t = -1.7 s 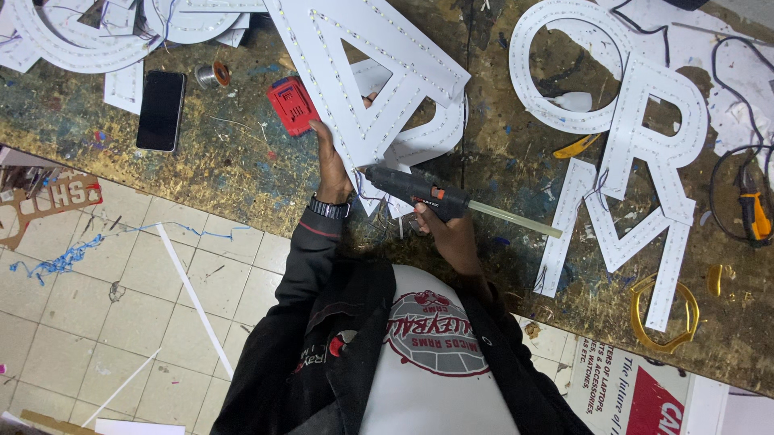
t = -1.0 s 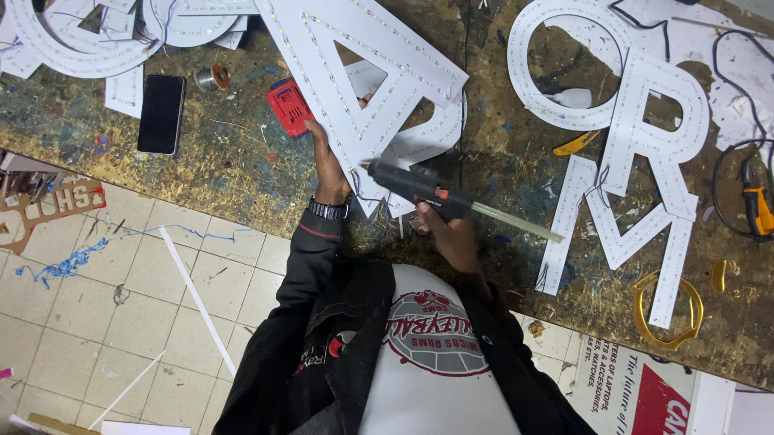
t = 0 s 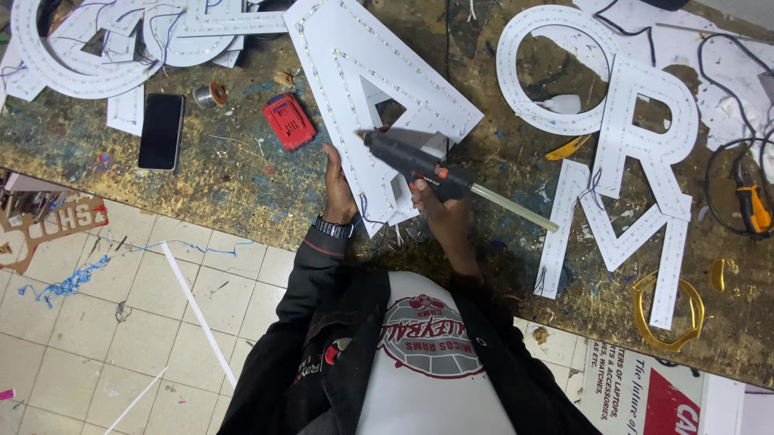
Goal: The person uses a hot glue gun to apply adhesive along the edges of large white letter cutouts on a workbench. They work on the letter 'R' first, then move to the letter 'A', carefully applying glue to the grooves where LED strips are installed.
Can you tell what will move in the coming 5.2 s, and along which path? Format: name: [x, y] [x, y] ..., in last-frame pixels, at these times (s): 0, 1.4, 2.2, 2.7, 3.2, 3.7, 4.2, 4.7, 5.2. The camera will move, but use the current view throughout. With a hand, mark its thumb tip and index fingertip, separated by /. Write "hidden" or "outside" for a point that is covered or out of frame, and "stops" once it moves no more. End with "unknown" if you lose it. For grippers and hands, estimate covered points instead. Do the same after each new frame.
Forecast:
black hot glue gun: [423, 166] [418, 139] [430, 127] [424, 115] [425, 119] [448, 109] [457, 122] [459, 117] [457, 140]
white letter A cutout with LED strips: [379, 94] [390, 103] [379, 120] [377, 124] [382, 128] [387, 126] [378, 122] [383, 126] [368, 124]
left hand: [328, 136]/[356, 117] [343, 156]/[369, 138] [308, 158]/[339, 139] [342, 150]/[369, 132] [347, 157]/[371, 141] [348, 162]/[370, 146] [338, 159]/[363, 141] [341, 161]/[367, 148] [322, 158]/[349, 139]
right hand: [424, 184]/[417, 173] [416, 156]/[412, 162] [428, 147]/[424, 146] [417, 133]/[409, 148] [423, 137]/[416, 133] [442, 128]/[435, 130] [452, 141]/[446, 132] [454, 134]/[452, 124] [452, 155]/[443, 158]

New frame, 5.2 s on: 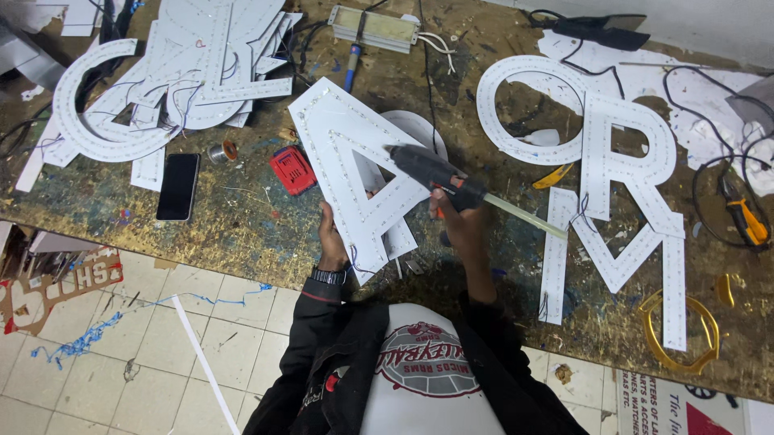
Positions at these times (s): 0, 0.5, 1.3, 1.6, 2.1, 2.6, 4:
black hot glue gun: [441, 174] [428, 174] [446, 167] [460, 185] [440, 189] [450, 183] [453, 196]
right hand: [439, 187]/[431, 191] [430, 189]/[422, 186] [446, 187]/[445, 175] [460, 204]/[460, 197] [442, 200]/[439, 200] [452, 200]/[447, 197] [455, 214]/[454, 214]

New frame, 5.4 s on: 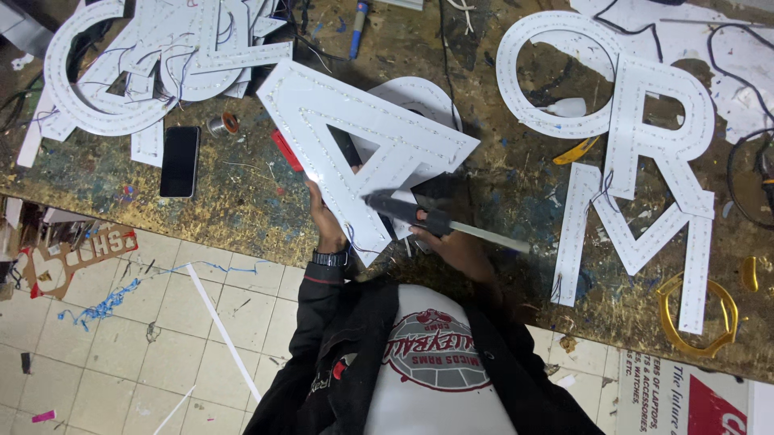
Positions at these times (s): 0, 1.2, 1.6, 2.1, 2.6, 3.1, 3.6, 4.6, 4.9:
black hot glue gun: [412, 214] [416, 208] [424, 206] [420, 204] [415, 219] [421, 215] [409, 219] [460, 175] [459, 179]
white letter A cutout with LED strips: [351, 143] [346, 134] [350, 108] [348, 93] [341, 94] [347, 101] [346, 100] [351, 120] [350, 126]
left hand: [305, 179]/[331, 159] [293, 162]/[318, 146] [292, 141]/[326, 126] [296, 127]/[333, 112] [289, 122]/[323, 109] [291, 128]/[327, 115] [292, 135]/[320, 118] [284, 152]/[302, 141] [289, 150]/[309, 135]
right hand: [414, 236]/[426, 218] [420, 223]/[429, 207] [421, 218]/[421, 215] [422, 222]/[428, 207] [422, 237]/[430, 225] [419, 229]/[419, 223] [414, 225]/[414, 231] [465, 193]/[462, 188] [463, 194]/[456, 202]

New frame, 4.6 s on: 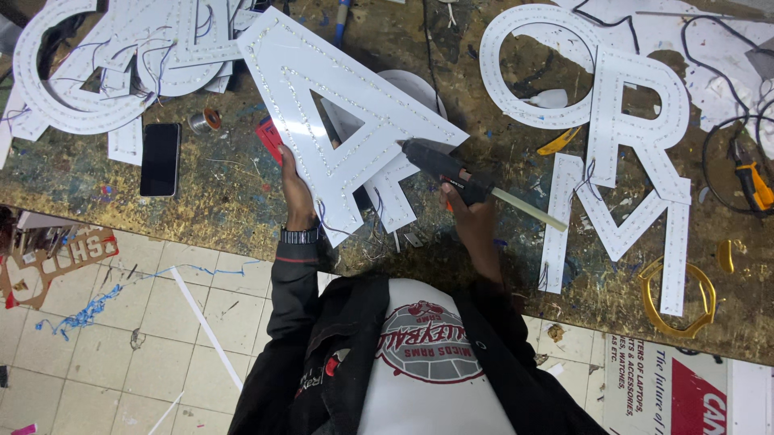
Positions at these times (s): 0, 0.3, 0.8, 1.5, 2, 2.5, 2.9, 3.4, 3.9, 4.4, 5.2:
black hot glue gun: [449, 169] [448, 173] [456, 172] [427, 189] [468, 169] [460, 169] [471, 174] [466, 182] [475, 193] [587, 201] [514, 209]
white letter A cutout with LED strips: [339, 116] [338, 121] [340, 125] [342, 125] [335, 130] [342, 132] [340, 132] [338, 131] [336, 149] [393, 161] [411, 148]
left hand: [272, 149]/[290, 138] [277, 145]/[297, 131] [282, 146]/[304, 133] [284, 145]/[302, 133] [290, 149]/[311, 137] [293, 147]/[312, 141] [296, 145]/[318, 141] [292, 146]/[320, 142] [295, 163]/[310, 156] [348, 167]/[359, 157] [450, 216]/[447, 215]
right hand: [454, 186]/[451, 182] [452, 188]/[445, 196] [453, 186]/[472, 177] [430, 199]/[439, 186] [472, 198]/[466, 197] [460, 183]/[463, 176] [470, 195]/[475, 186] [462, 198]/[462, 191] [473, 201]/[470, 205] [558, 210]/[569, 203] [514, 223]/[521, 212]

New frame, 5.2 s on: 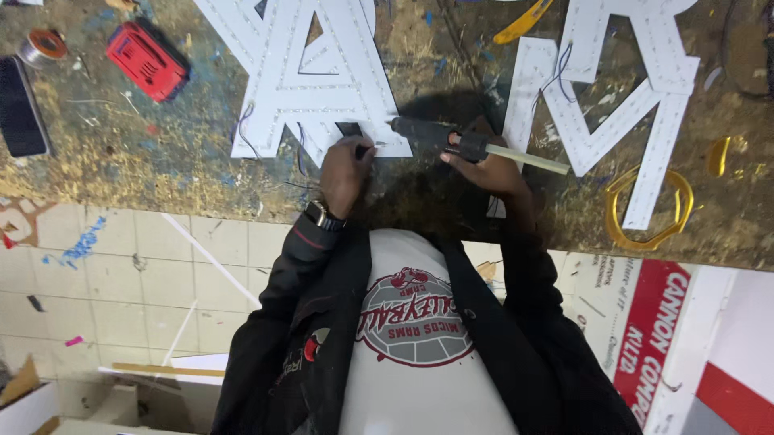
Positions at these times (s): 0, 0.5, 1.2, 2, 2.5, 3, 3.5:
black hot glue gun: [443, 138] [442, 145] [437, 152] [430, 146] [428, 144] [445, 134] [477, 122]
right hand: [441, 158]/[453, 140] [443, 163]/[460, 146] [439, 167]/[460, 153] [430, 161]/[445, 146] [427, 162]/[444, 147] [440, 149]/[458, 136] [468, 135]/[473, 131]

